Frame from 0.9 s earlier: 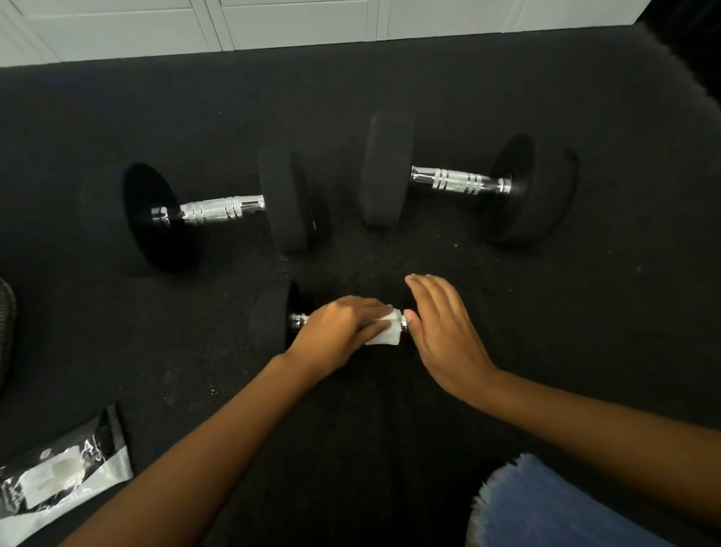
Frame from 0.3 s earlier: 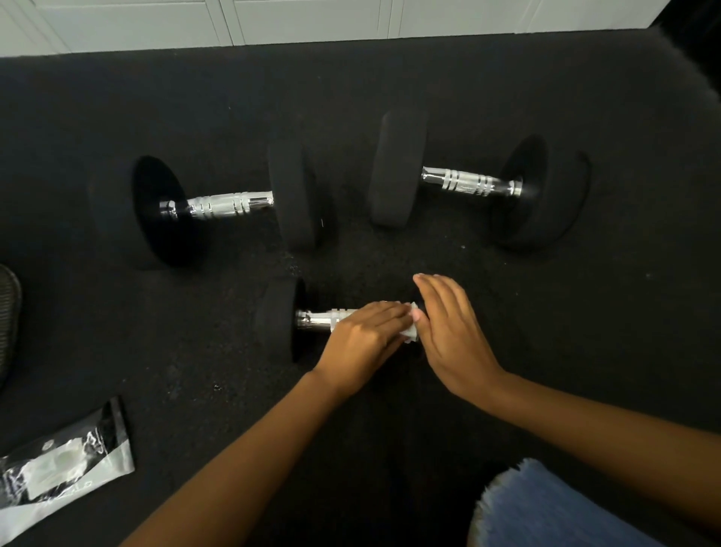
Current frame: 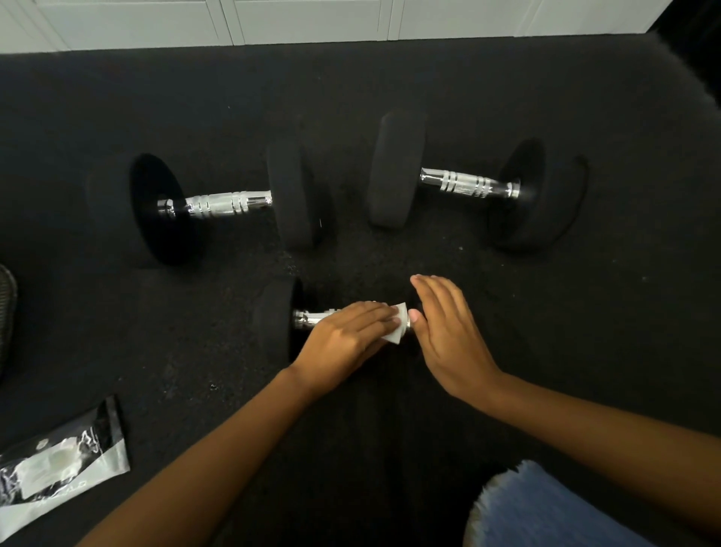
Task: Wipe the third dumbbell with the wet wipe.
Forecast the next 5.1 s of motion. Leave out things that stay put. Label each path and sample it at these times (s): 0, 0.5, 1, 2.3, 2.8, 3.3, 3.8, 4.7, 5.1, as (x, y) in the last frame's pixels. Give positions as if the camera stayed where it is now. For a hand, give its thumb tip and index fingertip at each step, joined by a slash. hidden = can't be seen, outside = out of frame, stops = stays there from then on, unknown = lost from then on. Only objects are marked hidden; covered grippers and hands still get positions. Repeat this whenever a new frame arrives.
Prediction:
left hand: (386, 342)/(397, 317) (396, 341)/(402, 317) (402, 336)/(407, 318) (405, 299)/(397, 314) (399, 338)/(406, 318) (394, 337)/(406, 318) (403, 333)/(410, 312) (406, 303)/(392, 323) (407, 304)/(397, 323)

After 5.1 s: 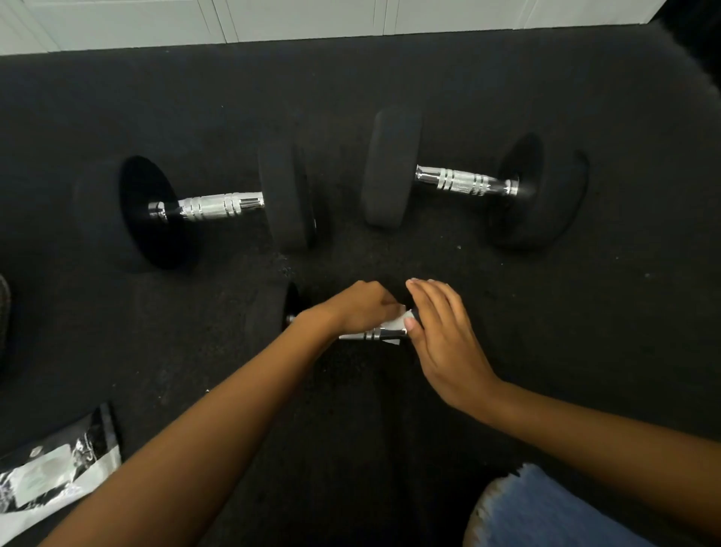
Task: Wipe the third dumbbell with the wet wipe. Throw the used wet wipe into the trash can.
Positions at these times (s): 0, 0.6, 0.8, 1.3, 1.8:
white wet wipe: (395, 324) (380, 332) (389, 331) (361, 259) (266, 201)
left hand: (404, 306)/(393, 326) (394, 323)/(391, 297) (404, 325)/(403, 302) (373, 255)/(374, 244) (252, 188)/(261, 178)
right hand: (409, 314)/(409, 281) (407, 320)/(410, 286) (407, 322)/(410, 288) (383, 270)/(387, 246) (287, 195)/(292, 187)

